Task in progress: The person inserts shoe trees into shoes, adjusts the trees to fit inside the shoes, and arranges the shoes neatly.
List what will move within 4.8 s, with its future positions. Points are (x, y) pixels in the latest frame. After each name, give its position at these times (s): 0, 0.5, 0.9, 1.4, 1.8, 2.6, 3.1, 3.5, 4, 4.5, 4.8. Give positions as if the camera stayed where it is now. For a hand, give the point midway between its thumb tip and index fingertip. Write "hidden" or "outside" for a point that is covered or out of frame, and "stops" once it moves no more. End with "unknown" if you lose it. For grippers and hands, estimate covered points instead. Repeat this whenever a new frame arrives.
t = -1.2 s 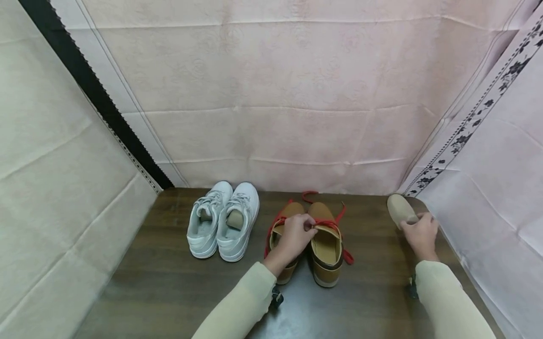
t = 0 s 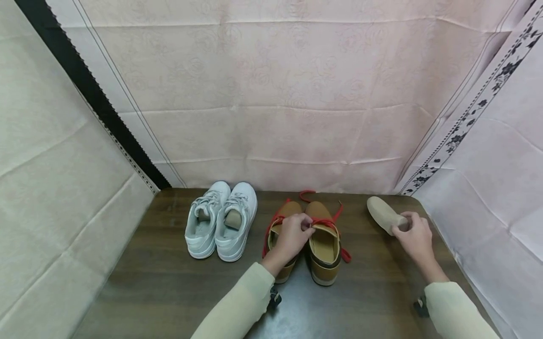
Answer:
beige foam shoe tree: (385, 216) (380, 218) (373, 222) (365, 225) (358, 230) (349, 250) (338, 253) (330, 249) (323, 245) stops
right hand: (397, 220) (391, 222) (384, 225) (376, 227) (373, 231) (361, 247) (348, 252) (338, 248) (329, 239) (323, 239) (320, 237)

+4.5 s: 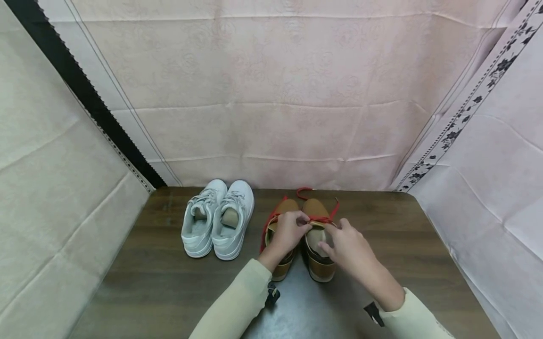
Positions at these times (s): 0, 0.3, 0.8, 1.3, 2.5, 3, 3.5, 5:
beige foam shoe tree: (317, 241) (317, 241) (321, 241) (320, 241) (321, 240) (321, 239) (320, 239) (314, 231)
left hand: (310, 224) (310, 224) (310, 224) (310, 224) (310, 223) (310, 224) (310, 224) (270, 221)
right hand: (320, 236) (318, 234) (320, 233) (319, 234) (317, 230) (316, 229) (315, 229) (333, 233)

